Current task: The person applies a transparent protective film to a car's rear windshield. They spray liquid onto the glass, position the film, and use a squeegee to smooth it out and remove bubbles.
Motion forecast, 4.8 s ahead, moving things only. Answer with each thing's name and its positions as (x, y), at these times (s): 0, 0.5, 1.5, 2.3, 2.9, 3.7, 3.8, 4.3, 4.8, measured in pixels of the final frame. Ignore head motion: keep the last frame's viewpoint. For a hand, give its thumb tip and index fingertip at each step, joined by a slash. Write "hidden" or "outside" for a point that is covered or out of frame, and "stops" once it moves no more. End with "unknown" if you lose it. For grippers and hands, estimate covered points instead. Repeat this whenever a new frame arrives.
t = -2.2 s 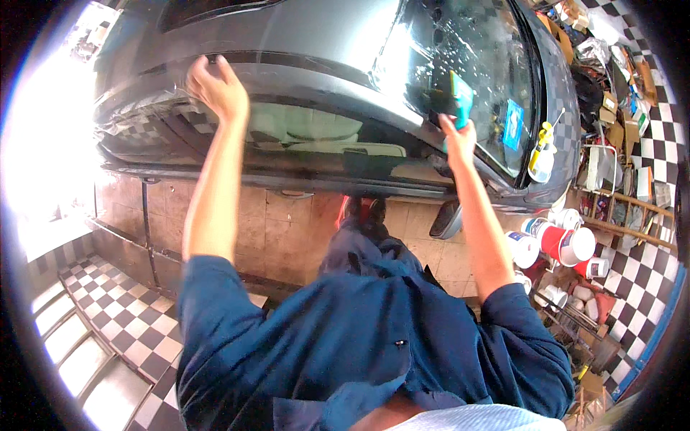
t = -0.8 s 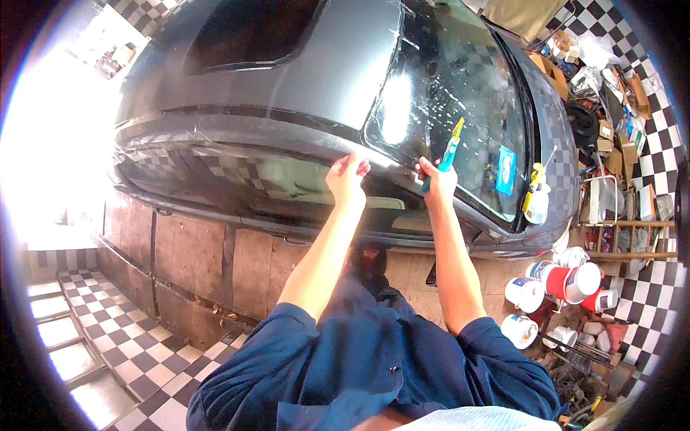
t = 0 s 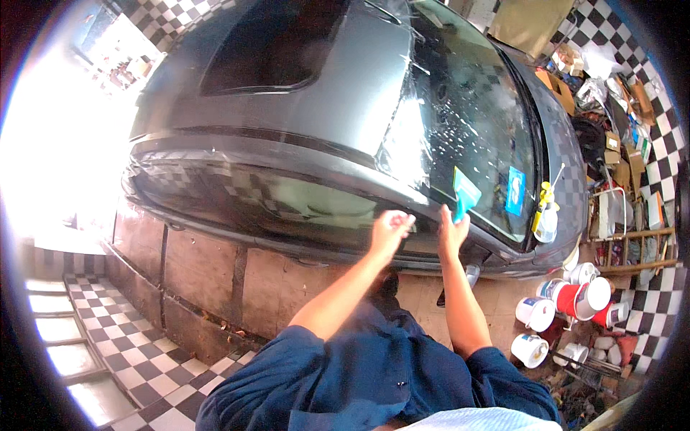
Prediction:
teal squeegee: (464, 198) (388, 237) (391, 250) (391, 256) (393, 248) (231, 200) (202, 177) (187, 99) (207, 94)
left hand: (412, 218)/(407, 215) (397, 250)/(399, 250) (402, 269)/(402, 263) (400, 275)/(402, 266) (398, 268)/(398, 263) (249, 206)/(236, 200) (220, 181)/(207, 179) (192, 104)/(182, 105) (170, 105)/(164, 104)
right hand: (446, 207)/(451, 214) (387, 264)/(396, 256) (387, 277)/(399, 269) (387, 289)/(397, 267) (388, 285)/(395, 271) (405, 285)/(410, 270) (419, 284)/(425, 270) (464, 294)/(471, 284) (499, 278)/(508, 272)

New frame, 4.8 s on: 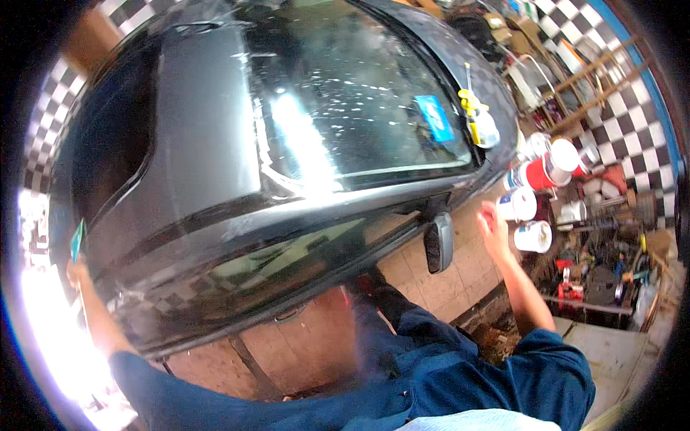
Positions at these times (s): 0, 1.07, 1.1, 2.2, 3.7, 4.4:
teal squeegee: (78, 241) (68, 275) stops
white and yellow pump sprayer: (481, 124) (486, 120) (483, 119) (478, 296) (458, 302) (426, 298)
transparent protective film sheet: (189, 162) (189, 162) (189, 162) (170, 177) (169, 176) (157, 167)
left hand: (62, 278)/(59, 281) (259, 335)/(251, 329) (265, 335)/(256, 329) (287, 199)/(279, 215) (311, 145)/(312, 147) (320, 98)/(320, 111)
right hand: (468, 208)/(471, 196) (501, 112)/(502, 115) (503, 112)/(504, 116) (514, 275)/(505, 292) (485, 286)/(478, 296) (461, 275)/(455, 286)

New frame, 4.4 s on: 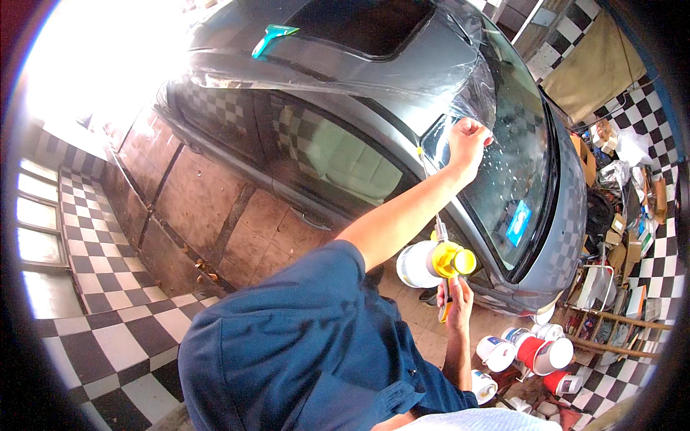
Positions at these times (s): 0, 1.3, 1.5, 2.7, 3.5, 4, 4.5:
white and yellow pump sprayer: (430, 263) (433, 231) (435, 225) (432, 204) (429, 200) (424, 189) (442, 204)
transparent protective film sheet: (394, 73) (391, 68) (391, 67) (392, 61) (391, 53) (390, 55) (389, 59)
left hand: (488, 129)/(484, 133) (496, 119)/(494, 123) (496, 121)/(494, 124) (500, 97)/(498, 100) (504, 88)/(502, 92) (503, 97)/(500, 99) (499, 109)/(496, 111)
right hand: (455, 278)/(444, 284) (457, 241)/(447, 251) (456, 232)/(446, 243) (452, 199)/(442, 211) (444, 196)/(434, 207) (444, 196)/(434, 206) (458, 208)/(449, 215)

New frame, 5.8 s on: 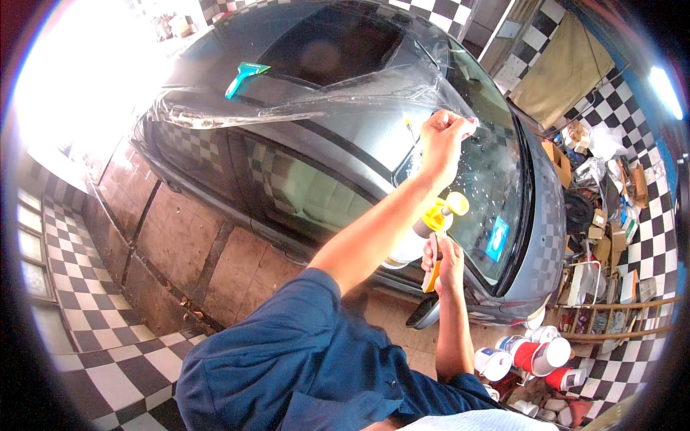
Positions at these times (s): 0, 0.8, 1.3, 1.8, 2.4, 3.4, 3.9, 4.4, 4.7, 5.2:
white and yellow pump sprayer: (424, 228) (427, 223) (429, 221) (430, 220) (430, 218) (424, 248) (429, 315) (417, 335) (415, 344) (437, 323)
transparent protective film sheet: (364, 92) (367, 84) (368, 82) (370, 79) (369, 80) (363, 91) (359, 114) (369, 124) stops
left hand: (468, 122)/(467, 127) (470, 113)/(469, 120) (473, 113)/(472, 118) (474, 114)/(472, 120) (474, 115)/(473, 121) (468, 143)/(466, 147) (428, 202)/(425, 204) (447, 339)/(446, 333) (463, 359)/(470, 350) (473, 367)/(481, 357)
right hand: (442, 236)/(432, 242) (446, 231)/(436, 238) (450, 230)/(436, 236) (450, 230)/(439, 234) (454, 224)/(441, 232) (455, 251)/(438, 262) (437, 323)/(440, 327) (423, 343)/(426, 342) (419, 352)/(422, 353) (434, 352)/(438, 349)

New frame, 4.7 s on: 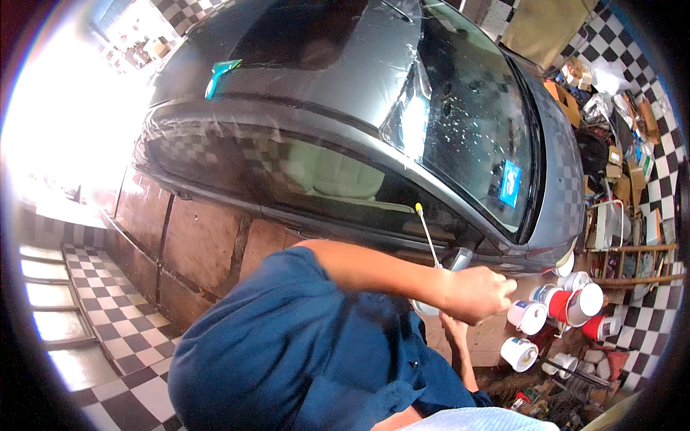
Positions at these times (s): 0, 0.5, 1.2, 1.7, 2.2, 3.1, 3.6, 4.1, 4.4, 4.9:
white and yellow pump sprayer: (433, 303) (449, 277) (441, 276) (439, 273) (443, 289) (423, 249) (416, 230) (409, 215) (386, 193) (360, 184)
transparent protective film sheet: (343, 82) (343, 82) (343, 82) (343, 82) (343, 92) (326, 65) (316, 67) (312, 68) stops
left hand: (481, 313)/(487, 302) (491, 321)/(498, 309) (470, 307)/(475, 298) (465, 297)/(475, 286) (397, 156)/(395, 162) (416, 77)/(414, 83) (423, 84)/(422, 90) stops
right hand: (442, 310)/(445, 311) (454, 309)/(458, 304) (444, 311)/(450, 307) (441, 307)/(447, 302) (444, 304)/(449, 308) (447, 263)/(437, 267) (442, 239)/(434, 247) (427, 217)/(423, 229) (411, 199)/(409, 211) (389, 185)/(385, 176)

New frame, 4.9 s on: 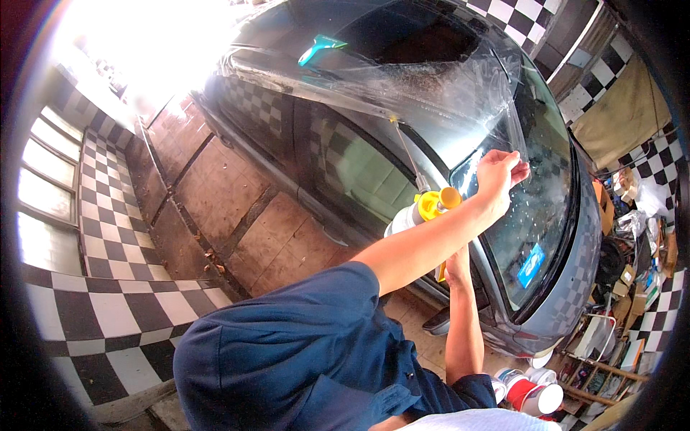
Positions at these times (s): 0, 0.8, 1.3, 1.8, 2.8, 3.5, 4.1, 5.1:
white and yellow pump sprayer: (419, 215) (416, 207) (411, 205) (416, 215) (460, 251) (477, 229) (480, 227) (476, 275)
transparent protective film sheet: (426, 89) (427, 83) (427, 84) (426, 85) (439, 97) (441, 89) (444, 88) (437, 98)
left hand: (516, 153)/(513, 157) (524, 142)/(521, 148) (523, 143)/(521, 149) (519, 151)/(517, 156) (511, 157)/(507, 162) (522, 142)/(518, 144) (523, 134)/(520, 139) (510, 162)/(507, 166)
right hand: (446, 229)/(443, 218) (440, 223)/(438, 213) (433, 225)/(429, 215) (446, 228)/(440, 222) (476, 261)/(462, 265) (490, 240)/(475, 244) (496, 233)/(482, 236) (502, 297)/(489, 298)

